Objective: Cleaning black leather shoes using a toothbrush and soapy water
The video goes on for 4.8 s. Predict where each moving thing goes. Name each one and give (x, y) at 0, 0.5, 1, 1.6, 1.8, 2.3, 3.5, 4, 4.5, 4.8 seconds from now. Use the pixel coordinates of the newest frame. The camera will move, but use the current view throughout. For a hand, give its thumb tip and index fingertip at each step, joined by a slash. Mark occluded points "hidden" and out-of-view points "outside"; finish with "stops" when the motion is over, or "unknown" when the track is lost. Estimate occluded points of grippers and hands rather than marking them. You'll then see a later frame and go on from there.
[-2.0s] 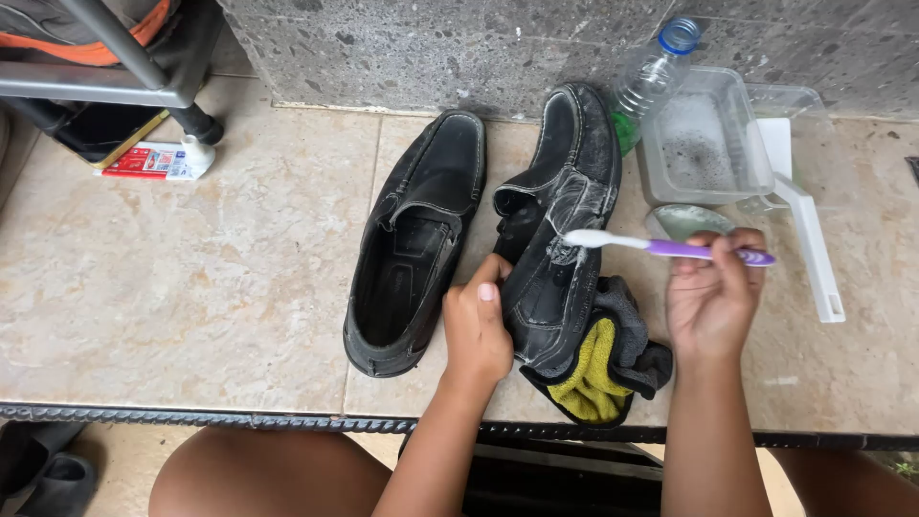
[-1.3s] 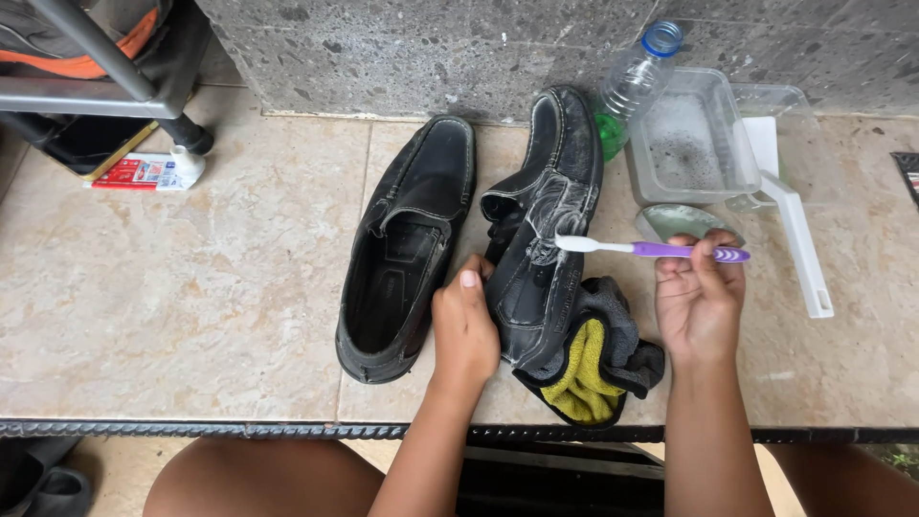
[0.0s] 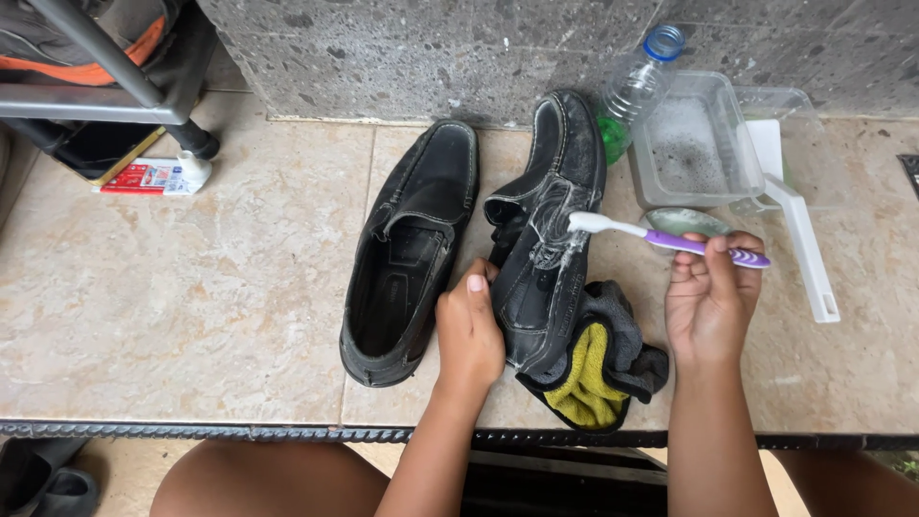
purple and white toothbrush: (668, 240) (658, 240) (655, 244) (628, 263) (626, 267) (635, 279) (649, 273) (643, 280) (662, 283) (671, 274)
left hand: (469, 276)/(504, 288) (482, 292)/(521, 297) (487, 300)/(522, 305) (475, 294)/(510, 302) (478, 291)/(507, 308) (479, 285)/(509, 291) (478, 284)/(509, 288) (475, 283)/(510, 289) (476, 285)/(506, 300) (475, 285)/(505, 300)
right hand: (719, 238)/(731, 245) (709, 240)/(724, 244) (699, 243)/(719, 243) (671, 251)/(684, 249) (668, 255)/(685, 256) (685, 260)/(696, 257) (703, 252)/(708, 250) (695, 257)/(706, 254) (707, 263)/(718, 261) (712, 256)/(726, 255)

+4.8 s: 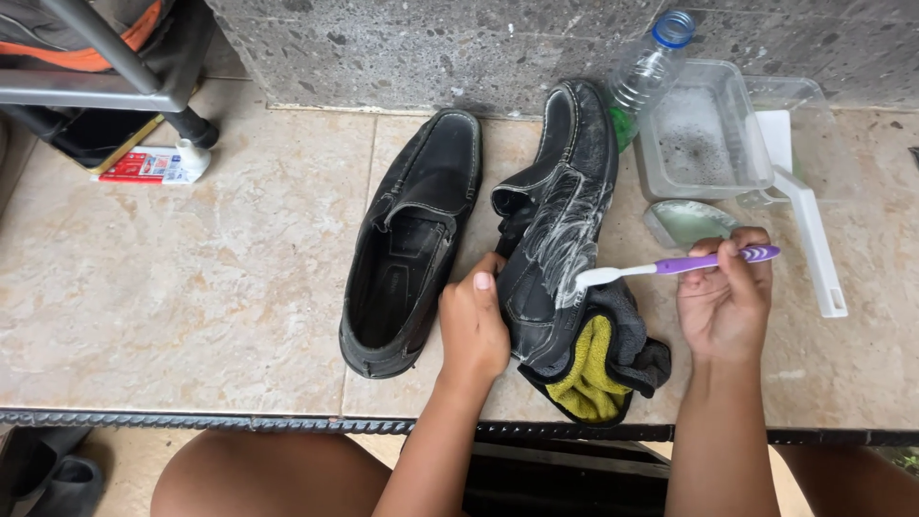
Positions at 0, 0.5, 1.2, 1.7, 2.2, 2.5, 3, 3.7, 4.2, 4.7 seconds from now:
purple and white toothbrush: (678, 266) (661, 270) (730, 254) (792, 281) (836, 228) (787, 186) (741, 219) (641, 282) (647, 282) (634, 279)
left hand: (480, 276)/(510, 291) (488, 301)/(528, 298) (493, 311)/(534, 300) (495, 304)/(530, 303) (497, 301)/(532, 306) (495, 303)/(537, 300) (496, 299)/(532, 303) (481, 303)/(538, 287) (480, 304)/(545, 277) (494, 324)/(544, 283)
right hand: (720, 248)/(735, 246) (707, 255)/(721, 249) (780, 254)/(809, 258) (824, 288)/(844, 304) (899, 233)/(900, 257) (817, 156)/(845, 191) (805, 192)/(801, 217) (692, 257)/(710, 261) (686, 257)/(713, 246) (678, 251)/(700, 245)

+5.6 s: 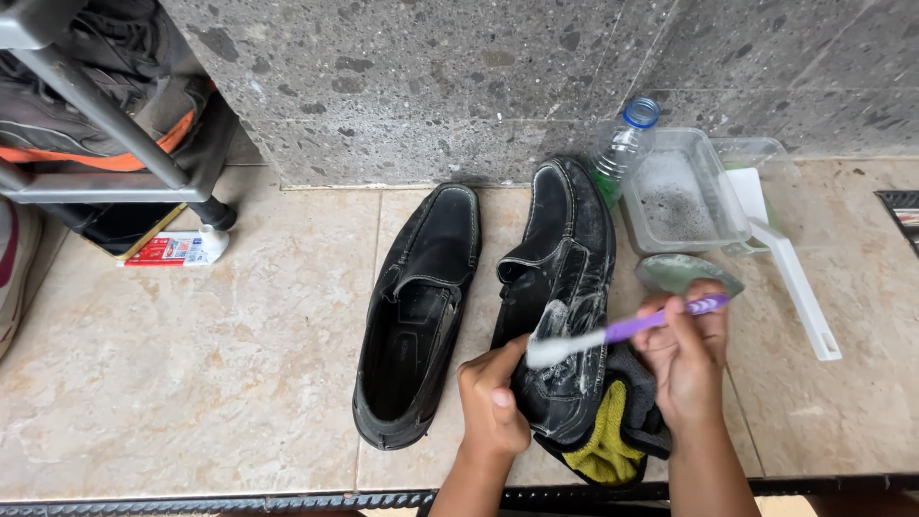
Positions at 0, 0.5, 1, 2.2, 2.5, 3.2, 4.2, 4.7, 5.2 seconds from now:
purple and white toothbrush: (627, 329) (623, 349) (622, 362) (649, 353) (649, 362) (640, 371) (638, 371) (623, 359) (626, 364)
left hand: (499, 396)/(542, 340) (487, 399)/(551, 350) (487, 407)/(547, 347) (487, 397)/(546, 348) (489, 399)/(545, 350) (500, 402)/(547, 361) (453, 388)/(510, 311) stops
right hand: (671, 303)/(684, 297) (659, 322)/(681, 315) (658, 326)/(674, 314) (681, 320)/(699, 309) (682, 326)/(698, 312) (668, 332)/(679, 314) (662, 333)/(679, 317) (636, 330)/(659, 309) (640, 339)/(652, 308)

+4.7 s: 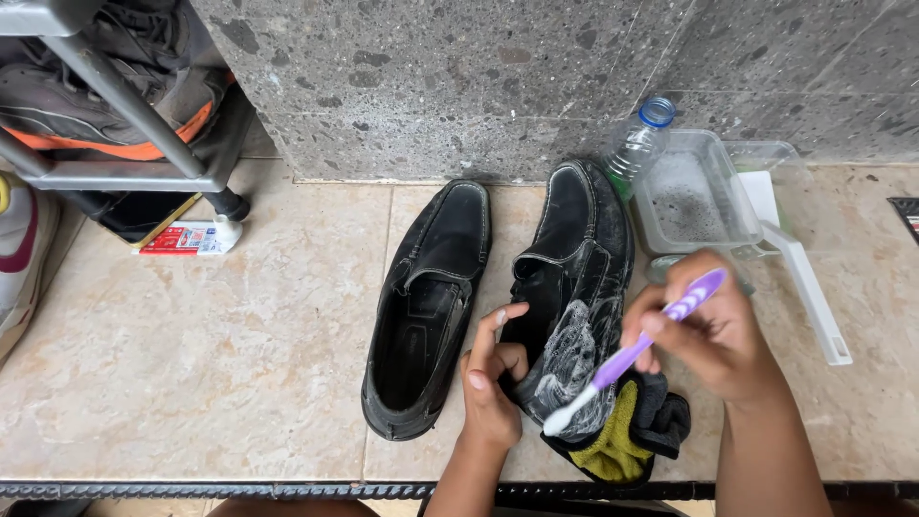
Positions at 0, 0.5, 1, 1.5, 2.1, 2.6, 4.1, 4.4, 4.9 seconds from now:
purple and white toothbrush: (633, 352) (636, 356) (637, 347) (629, 324) (614, 334) (612, 336) (639, 356) (645, 359) (647, 369)
left hand: (474, 377)/(524, 308) (471, 377)/(526, 306) (470, 377)/(528, 313) (458, 384)/(533, 321) (465, 389)/(507, 294) (466, 392)/(494, 289) (476, 392)/(512, 298) (469, 369)/(527, 297) (481, 362)/(532, 302)
right hand: (647, 323)/(671, 303) (652, 332)/(664, 301) (649, 315)/(674, 300) (658, 289)/(680, 272) (639, 299)/(663, 283) (637, 306)/(663, 287) (657, 324)/(673, 306) (663, 329)/(680, 310) (662, 346)/(682, 324)

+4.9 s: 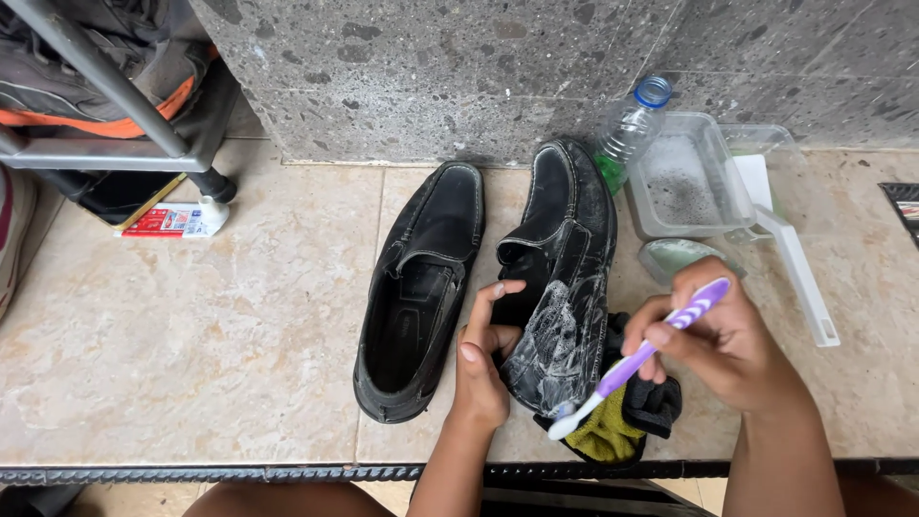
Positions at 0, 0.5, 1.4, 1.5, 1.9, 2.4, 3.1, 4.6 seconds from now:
purple and white toothbrush: (639, 356) (651, 320) (681, 281) (649, 315) (653, 284) (664, 281) (661, 281) (637, 362)
left hand: (469, 350)/(524, 289) (461, 340)/(550, 318) (470, 336)/(504, 374) (469, 335)/(520, 374) (471, 335)/(502, 372) (467, 335)/(493, 368) (471, 343)/(495, 370) (463, 347)/(501, 374)
right hand: (655, 333)/(675, 311) (685, 286)/(702, 276) (729, 273)/(751, 276) (692, 290)/(712, 288) (697, 281)/(717, 279) (695, 289)/(713, 292) (699, 292)/(714, 302) (678, 351)/(694, 354)

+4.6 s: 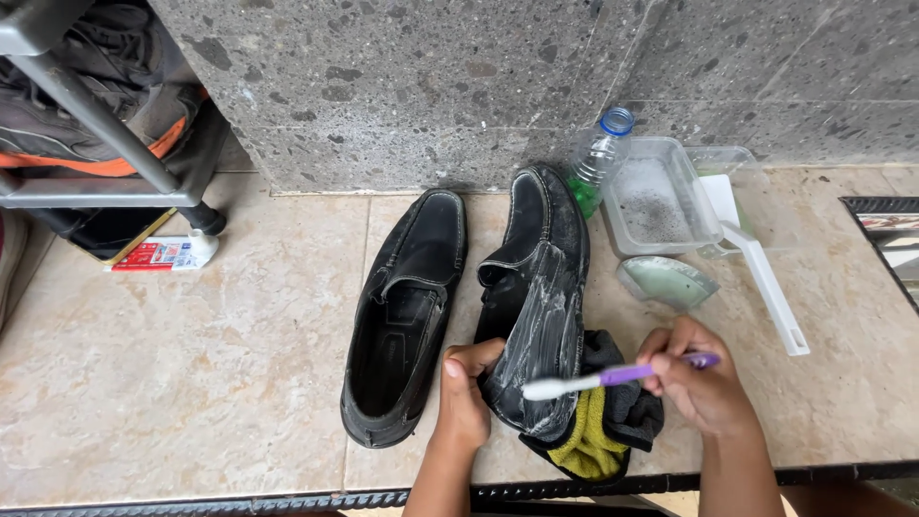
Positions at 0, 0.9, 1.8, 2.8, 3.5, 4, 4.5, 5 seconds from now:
purple and white toothbrush: (620, 375) (641, 356) (649, 338) (633, 360) (634, 372) (656, 337) (647, 356) (644, 378)
left hand: (453, 364)/(491, 390) (454, 363)/(495, 390) (453, 360)/(512, 386) (444, 346)/(516, 341) (441, 343)/(522, 339) (442, 345)/(512, 336) (440, 345)/(515, 336) (444, 350)/(525, 344)
right hand: (658, 362)/(673, 365) (683, 357)/(695, 360) (691, 351)/(692, 348) (673, 344)/(687, 346) (677, 363)/(695, 359) (698, 336)/(717, 341) (687, 352)/(709, 352) (688, 371)/(710, 372)

